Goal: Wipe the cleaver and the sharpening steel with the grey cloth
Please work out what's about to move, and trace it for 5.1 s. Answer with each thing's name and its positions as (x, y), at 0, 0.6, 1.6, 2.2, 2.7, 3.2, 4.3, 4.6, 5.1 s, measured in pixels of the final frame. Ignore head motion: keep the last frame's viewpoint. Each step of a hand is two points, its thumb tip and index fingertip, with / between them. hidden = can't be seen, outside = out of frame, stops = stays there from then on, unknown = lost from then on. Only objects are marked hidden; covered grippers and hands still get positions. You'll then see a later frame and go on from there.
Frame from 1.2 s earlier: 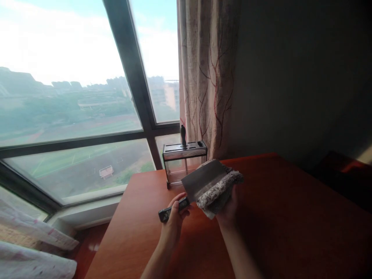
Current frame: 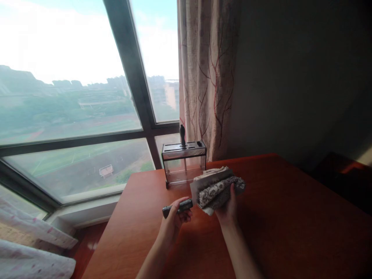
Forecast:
steel cleaver with black handle: (201, 186) (202, 184) (195, 188) (195, 184) (196, 181) (192, 182) (201, 185) stops
grey fluffy cloth: (219, 191) (199, 200) (217, 191) (209, 194) (194, 201) (210, 192) (212, 194) (216, 191) (211, 195)
left hand: (178, 202)/(188, 199) (179, 201)/(181, 193) (171, 200)/(180, 199) (171, 201)/(179, 200) (173, 201)/(179, 199) (168, 200)/(177, 197) (182, 202)/(185, 197) (176, 202)/(183, 200) (174, 202)/(180, 198)
right hand: (232, 184)/(220, 177) (212, 189)/(201, 186) (229, 184)/(221, 177) (221, 186)/(211, 180) (204, 191)/(199, 186) (222, 184)/(214, 179) (221, 184)/(213, 180) (228, 184)/(218, 178) (223, 185)/(212, 180)

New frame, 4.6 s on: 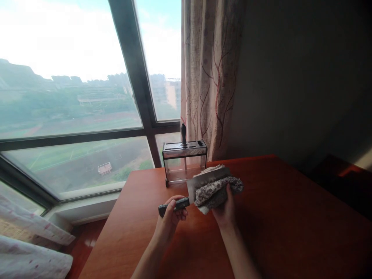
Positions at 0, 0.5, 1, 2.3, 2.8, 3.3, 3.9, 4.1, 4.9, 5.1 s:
steel cleaver with black handle: (199, 184) (199, 182) (199, 186) (194, 180) (194, 180) (198, 183) (197, 183) (199, 183) (195, 187) (174, 203)
grey fluffy cloth: (216, 191) (211, 194) (207, 203) (212, 199) (211, 200) (208, 205) (203, 208) (213, 203) (220, 186) (201, 193)
left hand: (176, 200)/(183, 199) (174, 200)/(180, 197) (179, 203)/(184, 197) (169, 197)/(177, 192) (169, 197)/(176, 192) (173, 198)/(181, 194) stops
right hand: (228, 184)/(219, 178) (223, 185)/(212, 179) (220, 188)/(211, 181) (224, 190)/(217, 182) (219, 189)/(212, 181) (222, 192)/(216, 184) (215, 195)/(205, 189) (225, 192)/(218, 183) (210, 205)/(212, 182) (195, 214)/(193, 187)

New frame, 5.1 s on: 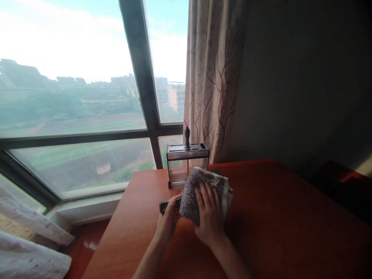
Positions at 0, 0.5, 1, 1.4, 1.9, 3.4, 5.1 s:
steel cleaver with black handle: (177, 204) (193, 188) (194, 187) (179, 202) (177, 205) (201, 188) (204, 183)
grey fluffy cloth: (203, 194) (216, 186) (210, 191) (205, 195) (201, 195) (234, 194) (205, 209)
right hand: (197, 214)/(195, 188) (211, 203)/(211, 181) unknown

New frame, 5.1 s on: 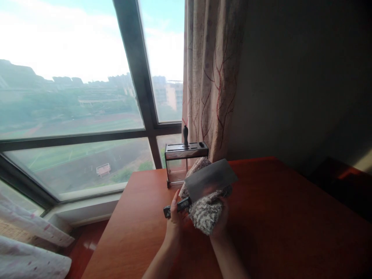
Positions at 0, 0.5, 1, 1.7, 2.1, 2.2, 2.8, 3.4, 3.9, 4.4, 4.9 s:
steel cleaver with black handle: (203, 182) (200, 181) (198, 184) (205, 184) (211, 189) (211, 187) (203, 185) (206, 184) (208, 185) (211, 187) (208, 182)
grey fluffy cloth: (205, 208) (198, 208) (210, 203) (219, 200) (229, 191) (228, 192) (207, 205) (228, 198) (233, 201) (235, 202) (217, 196)
left hand: (176, 198)/(181, 192) (174, 202)/(178, 196) (169, 199)/(171, 188) (180, 204)/(183, 197) (186, 212)/(190, 203) (186, 210)/(191, 203) (184, 206)/(189, 199) (180, 205)/(185, 199) (180, 209)/(187, 202) (182, 210)/(189, 204) (184, 209)/(190, 202)
right hand: (219, 194)/(212, 190) (208, 196)/(201, 193) (221, 194)/(216, 186) (229, 192)/(224, 182) (243, 181)/(233, 175) (240, 182)/(230, 176) (221, 191)/(213, 185) (252, 197)/(238, 184) (255, 200)/(243, 188) (253, 201)/(243, 191) (224, 199)/(222, 189)

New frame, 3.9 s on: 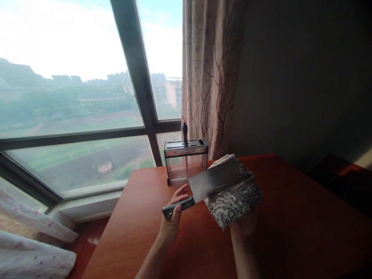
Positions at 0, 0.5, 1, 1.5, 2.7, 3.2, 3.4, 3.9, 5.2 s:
steel cleaver with black handle: (208, 182) (210, 184) (207, 179) (200, 180) (192, 182) (183, 177) (178, 177) (178, 180) (182, 188)
grey fluffy cloth: (232, 198) (235, 199) (216, 192) (217, 192) (198, 194) (185, 192) (180, 193) (176, 197) (166, 202)
left hand: (180, 205)/(187, 199) (181, 207)/(188, 200) (184, 205)/(190, 198) (174, 200)/(181, 197) (196, 206)/(195, 193) (179, 191)/(177, 183) (170, 189)/(170, 183) (165, 191)/(169, 184) (149, 193)/(168, 182)
right hand: (254, 196)/(243, 185) (252, 197)/(243, 188) (224, 196)/(221, 186) (222, 193)/(226, 182) (203, 196)/(201, 191) (201, 206)/(208, 182) (211, 206)/(208, 188) (195, 198)/(192, 194) (195, 203)/(198, 211)

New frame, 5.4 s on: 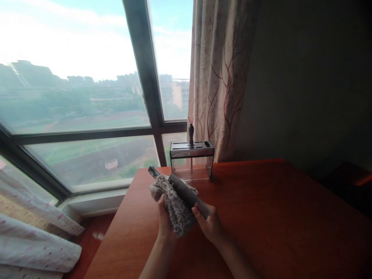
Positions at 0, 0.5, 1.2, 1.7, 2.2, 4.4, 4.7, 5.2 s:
steel cleaver with black handle: (184, 191) (182, 201) (194, 197) (189, 205) (193, 200) (208, 199) (207, 199) (201, 200)
grey fluffy cloth: (173, 205) (170, 205) (162, 198) (163, 199) (165, 200) (168, 202) (165, 205) hidden
left hand: (166, 194)/(180, 185) (166, 190)/(177, 190) (153, 193)/(160, 183) (163, 191)/(166, 184) (166, 192)/(169, 185) (169, 197)/(169, 195) (162, 196)/(170, 193) unknown
right hand: (194, 210)/(196, 219) (190, 223)/(193, 231) (214, 203)/(211, 213) (204, 219)/(204, 227) (211, 204)/(210, 224) (232, 214)/(229, 201) (229, 208)/(226, 203) (225, 201)/(225, 208)

